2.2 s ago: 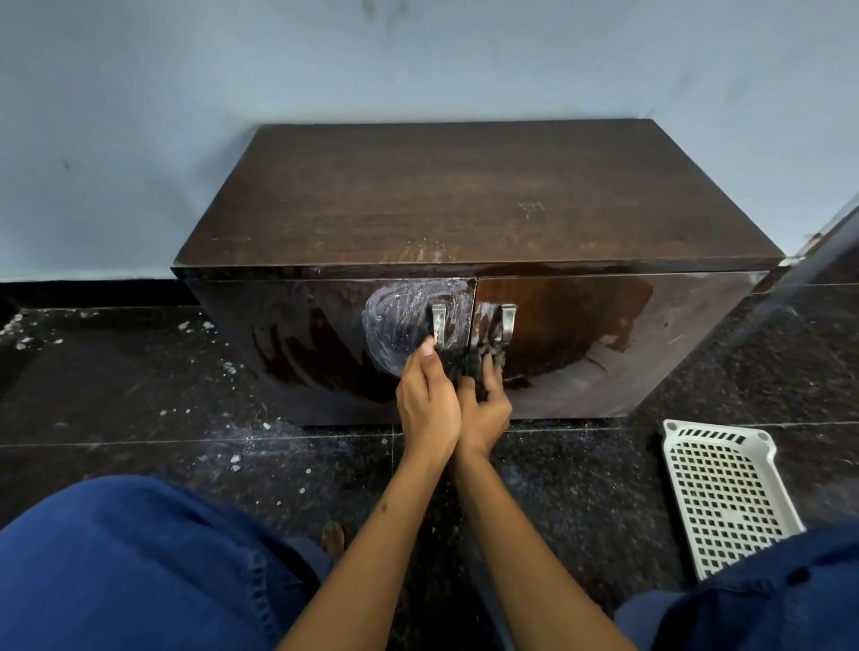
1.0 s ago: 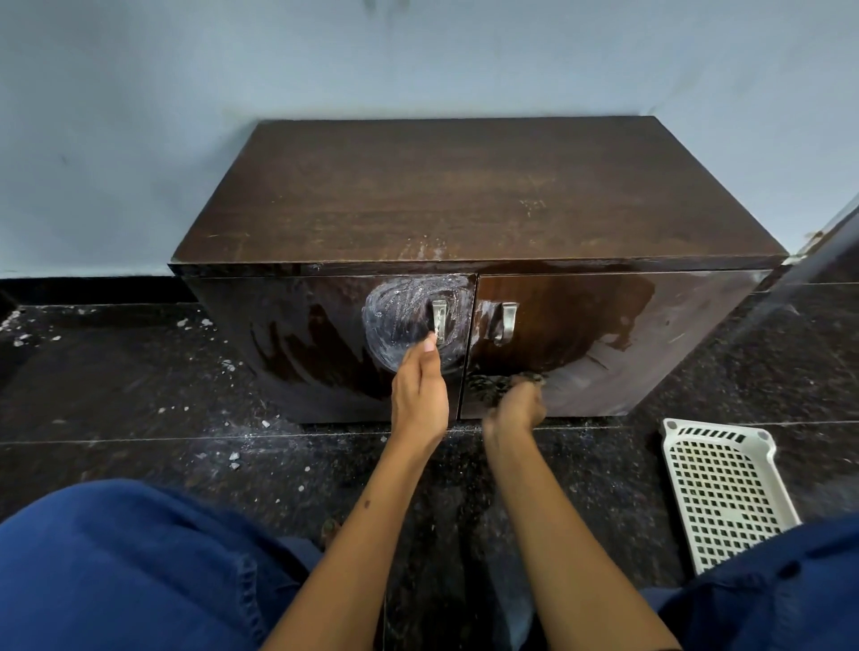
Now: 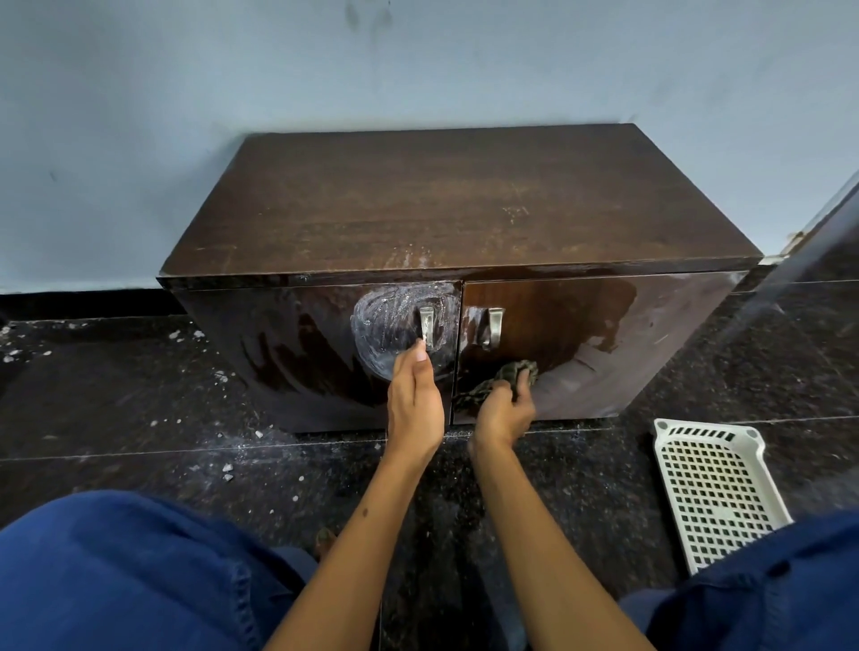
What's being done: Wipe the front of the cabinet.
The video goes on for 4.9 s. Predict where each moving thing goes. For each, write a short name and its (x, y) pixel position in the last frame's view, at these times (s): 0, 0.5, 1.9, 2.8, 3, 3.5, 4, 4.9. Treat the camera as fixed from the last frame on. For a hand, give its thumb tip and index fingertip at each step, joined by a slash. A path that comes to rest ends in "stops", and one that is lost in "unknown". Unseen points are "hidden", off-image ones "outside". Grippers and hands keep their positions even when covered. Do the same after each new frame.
dark checkered cleaning cloth: (502, 378) (456, 380) (464, 327) (464, 341) (464, 336) (488, 364) (471, 374) (501, 321)
left hand: (420, 354)/(424, 336) (413, 352)/(423, 335) (403, 345)/(423, 337) (403, 343)/(425, 337) (403, 342)/(425, 336) (404, 342)/(424, 333) (415, 343)/(423, 332) (408, 341)/(423, 332)
right hand: (497, 384)/(522, 370) (464, 379)/(463, 368) (427, 371)/(457, 323) (416, 364)/(454, 320) (428, 372)/(464, 326) (483, 438)/(481, 371) (453, 383)/(488, 361) (474, 366)/(479, 311)

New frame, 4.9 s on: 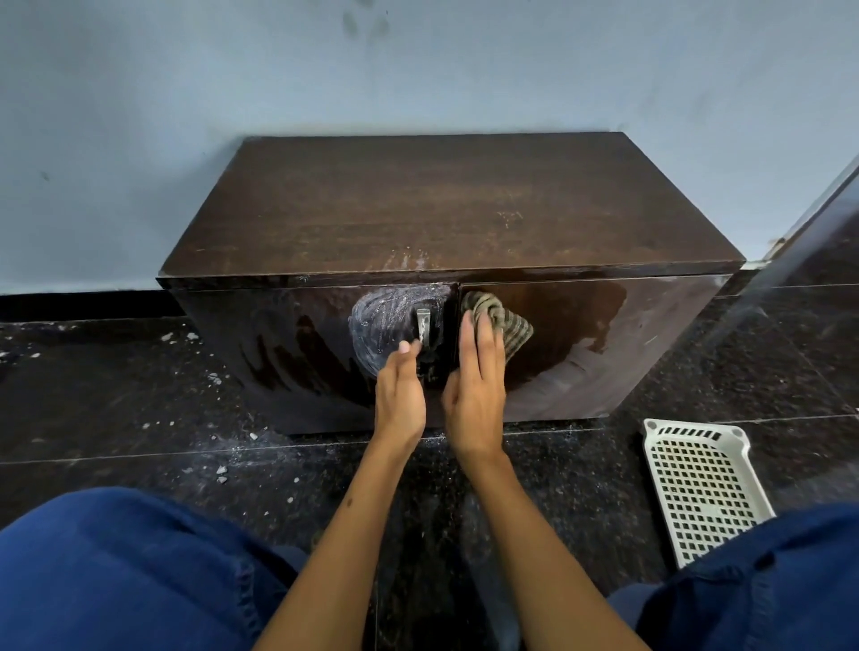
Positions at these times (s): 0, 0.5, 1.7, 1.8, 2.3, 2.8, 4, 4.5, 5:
dark checkered cleaning cloth: (497, 322) (477, 417) (439, 309) (429, 305) (425, 305) (451, 307) (392, 315) (393, 327) (386, 328)
left hand: (405, 341)/(420, 333) (401, 338)/(419, 334) (381, 342)/(415, 341) (382, 341)/(422, 339) (368, 345)/(421, 343) (362, 347)/(422, 346) (298, 370)/(354, 358) (292, 339)/(316, 339) (286, 332)/(314, 336)
right hand: (470, 366)/(475, 312) (478, 430)/(504, 399) (440, 340)/(429, 309) (410, 345)/(407, 314) (422, 336)/(409, 311) (446, 345)/(442, 306) (378, 349)/(375, 317) (395, 391)/(388, 342) (387, 387)/(383, 336)

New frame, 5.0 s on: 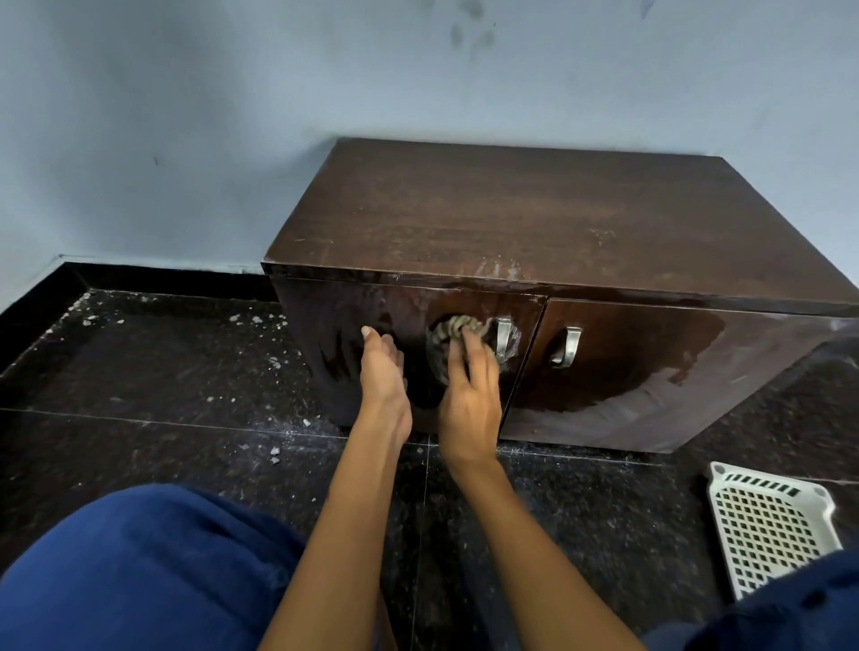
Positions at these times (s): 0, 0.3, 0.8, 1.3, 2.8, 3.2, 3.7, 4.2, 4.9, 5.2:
dark checkered cleaning cloth: (460, 334) (449, 336) (470, 353) (466, 338) (442, 409) (451, 433) (439, 329) (452, 367) (450, 353) (464, 357)
left hand: (370, 328)/(389, 334) (369, 327)/(391, 333) (368, 330)/(390, 334) (368, 330)/(391, 334) (409, 346)/(368, 318) (405, 344)/(370, 317) (406, 343)/(371, 316) (408, 342)/(372, 315) (425, 358)/(389, 318) (426, 361)/(392, 320)
right hand: (454, 393)/(457, 342) (441, 402)/(444, 350) (440, 419)/(463, 369) (442, 378)/(471, 335) (460, 406)/(461, 381) (440, 422)/(434, 422) (441, 381)/(443, 331) (441, 419)/(436, 367) (436, 407)/(449, 359) (454, 413)/(473, 364)

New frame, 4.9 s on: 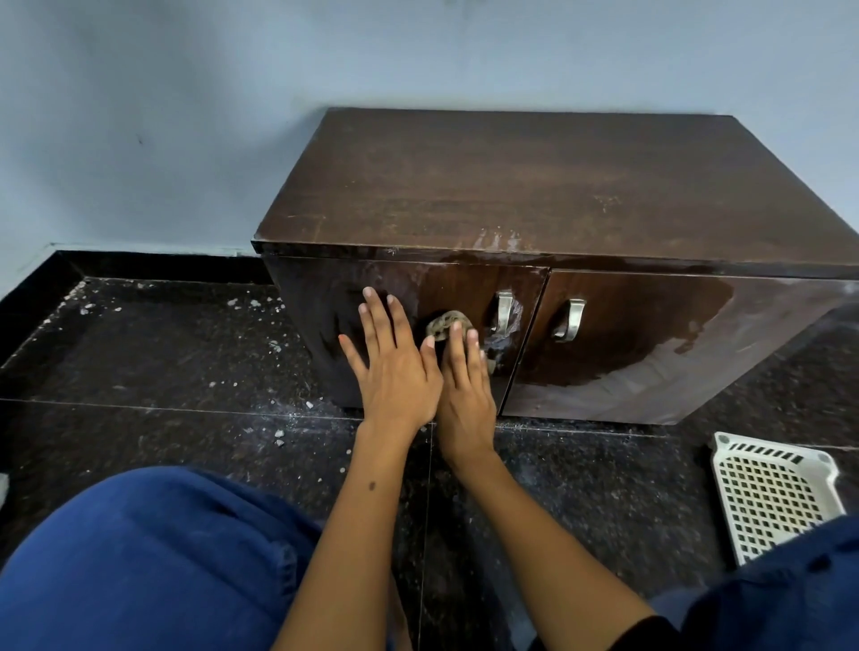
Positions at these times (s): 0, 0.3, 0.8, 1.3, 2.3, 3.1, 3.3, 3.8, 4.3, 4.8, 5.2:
dark checkered cleaning cloth: (451, 329) (465, 333) (459, 339) (456, 359) (496, 368) (474, 347) (484, 353) (507, 339) (522, 342) (497, 311) (495, 298)
left hand: (425, 335)/(387, 294) (426, 338)/(390, 297) (425, 338)/(392, 298) (428, 339)/(393, 299) (432, 339)/(393, 298) (437, 334)/(396, 301) (438, 330)/(397, 298) (439, 329)/(398, 299) (442, 314)/(415, 299) (447, 300)/(467, 304) (448, 300)/(462, 302)
right hand: (438, 384)/(450, 335) (456, 390)/(475, 340) (454, 400)/(459, 351) (466, 408)/(465, 361) (478, 427)/(503, 364) (440, 397)/(486, 345) (438, 379)/(485, 335) (490, 404)/(516, 335) (506, 396)/(546, 342) (492, 368)/(505, 318) (480, 350)/(503, 305)

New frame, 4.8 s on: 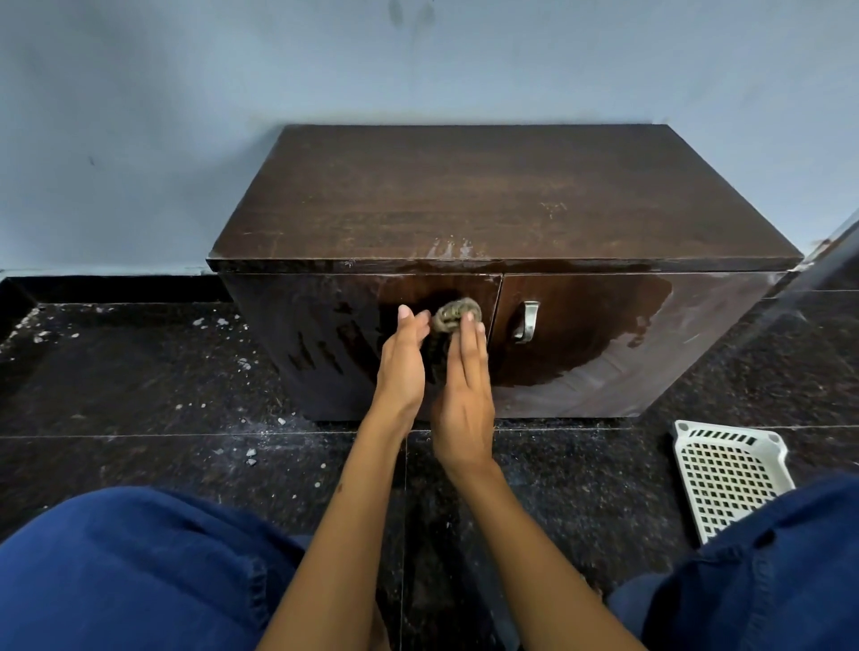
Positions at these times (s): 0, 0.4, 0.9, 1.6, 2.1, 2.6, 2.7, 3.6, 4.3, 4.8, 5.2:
dark checkered cleaning cloth: (456, 317) (454, 305) (452, 300) (476, 348) (471, 348) (474, 341) (475, 321) (488, 424) (475, 408) (486, 416) (495, 297)
left hand: (405, 309)/(427, 312) (407, 309)/(423, 310) (402, 309)/(419, 310) (416, 312)/(426, 308) (416, 312)/(424, 308) (419, 308)/(429, 309) (419, 309)/(430, 310) (488, 382)/(439, 371) (470, 365)/(467, 375) (470, 352)/(448, 348) (414, 308)/(436, 318)
right hand: (455, 373)/(464, 323) (442, 356)/(462, 311) (443, 358)/(458, 301) (477, 394)/(479, 347) (485, 377)/(483, 334) (489, 359)/(485, 325) (492, 348)/(486, 311) (501, 393)/(471, 384) (467, 401)/(466, 401) (469, 406)/(467, 393) (486, 323)/(492, 297)

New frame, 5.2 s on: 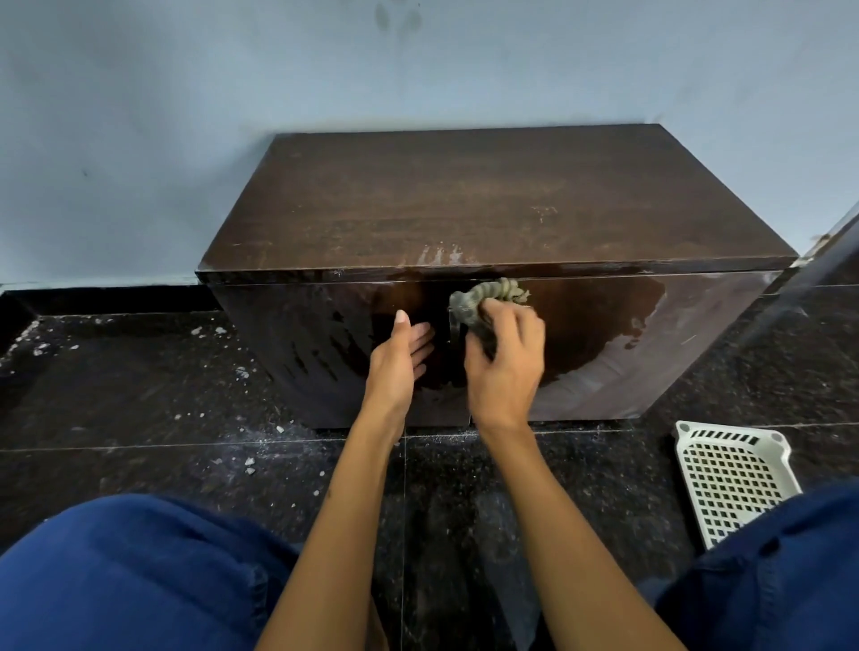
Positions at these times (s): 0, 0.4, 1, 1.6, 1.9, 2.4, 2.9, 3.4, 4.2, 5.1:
dark checkered cleaning cloth: (486, 303) (450, 325) (443, 314) (440, 250) (461, 242) (442, 252) (543, 261) (425, 292) (337, 286) (436, 284)
left hand: (405, 316)/(428, 324) (385, 309)/(439, 320) (364, 304)/(419, 320) (363, 289)/(417, 301) (349, 298)/(409, 318) (335, 303)/(417, 315) (328, 313)/(398, 325) (266, 341)/(352, 338) (192, 370)/(283, 353) (341, 309)/(403, 309)
right hand: (477, 329)/(483, 303) (448, 363)/(446, 326) (448, 346)/(435, 315) (415, 264)/(414, 268) (462, 251)/(453, 235) (430, 281)/(416, 259) (510, 316)/(554, 252) (415, 339)/(414, 276) (326, 334)/(317, 279) (420, 332)/(415, 277)

